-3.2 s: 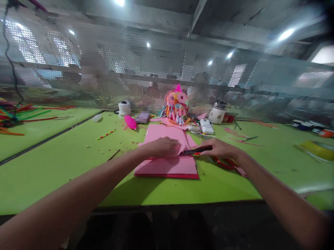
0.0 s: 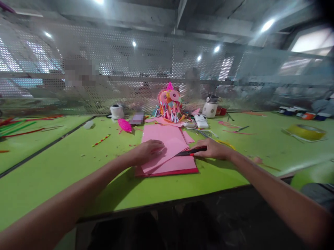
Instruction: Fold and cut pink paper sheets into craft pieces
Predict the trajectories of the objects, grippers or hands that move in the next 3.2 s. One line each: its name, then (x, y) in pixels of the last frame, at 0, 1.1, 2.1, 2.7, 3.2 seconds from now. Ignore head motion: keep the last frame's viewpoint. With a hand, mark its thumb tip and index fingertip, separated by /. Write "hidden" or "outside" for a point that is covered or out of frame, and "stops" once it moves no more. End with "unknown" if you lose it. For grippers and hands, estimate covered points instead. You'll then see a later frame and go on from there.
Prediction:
pink paper sheet: (166, 153) (170, 146) stops
red and black utility knife: (193, 151) (189, 146) (183, 149) (179, 150) (175, 152)
right hand: (196, 156)/(189, 151) (192, 151)/(185, 147) (187, 153)/(181, 151) (184, 154)/(180, 153) (181, 156)/(177, 154)

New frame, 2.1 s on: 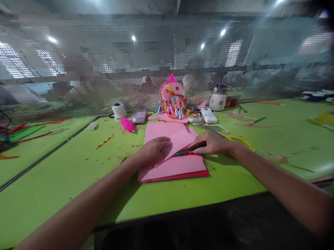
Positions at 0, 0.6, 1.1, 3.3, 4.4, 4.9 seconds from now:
red and black utility knife: (190, 149) (186, 150) (181, 153) (193, 138) stops
left hand: (172, 148)/(175, 147) (171, 148)/(175, 148) (171, 148)/(175, 148) (175, 147)/(172, 139) (174, 151)/(170, 150) (175, 151)/(170, 148)
right hand: (195, 153)/(187, 150) (191, 154)/(186, 152) (187, 157)/(183, 154) (195, 130)/(195, 133) (179, 121)/(178, 122) (181, 123)/(179, 120)

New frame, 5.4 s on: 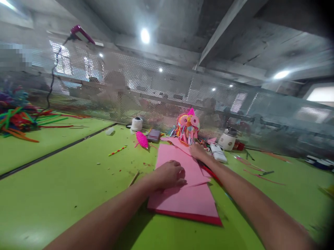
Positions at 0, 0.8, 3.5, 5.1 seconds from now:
pink paper sheet: (189, 174) (189, 175) (200, 169) (179, 172)
left hand: (186, 184)/(180, 179) (186, 183)/(183, 175) (198, 177)/(196, 161) unknown
right hand: (188, 151)/(190, 149) (191, 148)/(190, 152) (206, 163)/(206, 169) (206, 189)/(196, 191)

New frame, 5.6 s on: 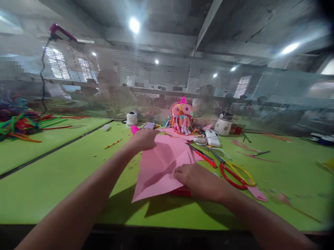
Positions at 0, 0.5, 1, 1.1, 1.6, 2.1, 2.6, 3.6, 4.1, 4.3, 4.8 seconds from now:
pink paper sheet: (163, 167) (164, 165) (169, 155) (169, 158) (182, 152) (186, 142) (183, 148) (173, 165) (170, 173) (173, 171) (172, 168)
left hand: (157, 146)/(160, 135) (165, 143)/(162, 146) (171, 148)/(172, 151) (173, 150)/(174, 154) (158, 133)/(169, 135) (184, 146)/(187, 148) (172, 136)/(171, 131) (157, 169)/(155, 172) (152, 194)/(162, 189) (154, 177)/(151, 182) (152, 169)/(146, 173)
right hand: (183, 181)/(176, 183) (175, 184)/(176, 189) (182, 159)/(183, 162) (179, 163)/(180, 166) (190, 151)/(190, 154) (190, 141)/(188, 144) (189, 142)/(186, 144) (188, 156)/(187, 156) (193, 179)/(186, 177) (194, 179)/(193, 181) (191, 168)/(201, 171)

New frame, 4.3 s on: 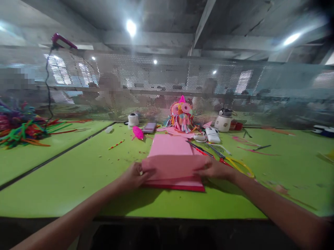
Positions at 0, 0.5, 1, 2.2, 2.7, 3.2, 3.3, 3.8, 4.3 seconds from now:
pink paper sheet: (173, 167) (172, 165) (172, 162) (175, 157) (179, 161) (174, 164) (174, 165) (171, 169) (174, 165)
thin wooden stick: (121, 171) (121, 171) (121, 171) hidden (149, 126) (223, 133) (226, 142) hidden hidden
left hand: (155, 173)/(153, 179) (154, 167)/(148, 170) (145, 149)/(146, 143) (174, 162)/(173, 158) (174, 158)/(170, 156) (170, 158)/(168, 157) (169, 159)/(167, 158) (167, 162)/(163, 159) (169, 155)/(162, 156)
right hand: (193, 173)/(193, 176) (190, 164)/(200, 166) (190, 164)/(201, 167) unknown

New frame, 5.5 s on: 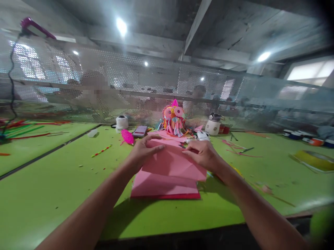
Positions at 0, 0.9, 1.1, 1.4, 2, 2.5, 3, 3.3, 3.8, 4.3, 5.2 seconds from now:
pink paper sheet: (172, 163) (175, 167) (175, 167) (175, 168) (175, 167) (179, 148) (174, 151) (175, 151) (175, 153) (175, 153) (177, 150)
left hand: (166, 146)/(161, 140) (170, 153)/(168, 148) (169, 153)/(168, 147) (167, 150)/(166, 147) (168, 150)/(167, 149) (158, 139)/(168, 138) (171, 149)/(169, 154) (169, 148)/(166, 154) (170, 149)/(164, 156) (169, 150)/(166, 155) (168, 149)/(162, 156)
right hand: (183, 152)/(187, 156) (184, 154)/(182, 155) (183, 154)/(181, 157) (184, 152)/(182, 157) (181, 154)/(180, 157) (189, 139)/(187, 142) (184, 143)/(185, 147) (183, 145)/(185, 149) (181, 146)/(185, 152) (183, 143)/(187, 151) (186, 142)/(187, 151)

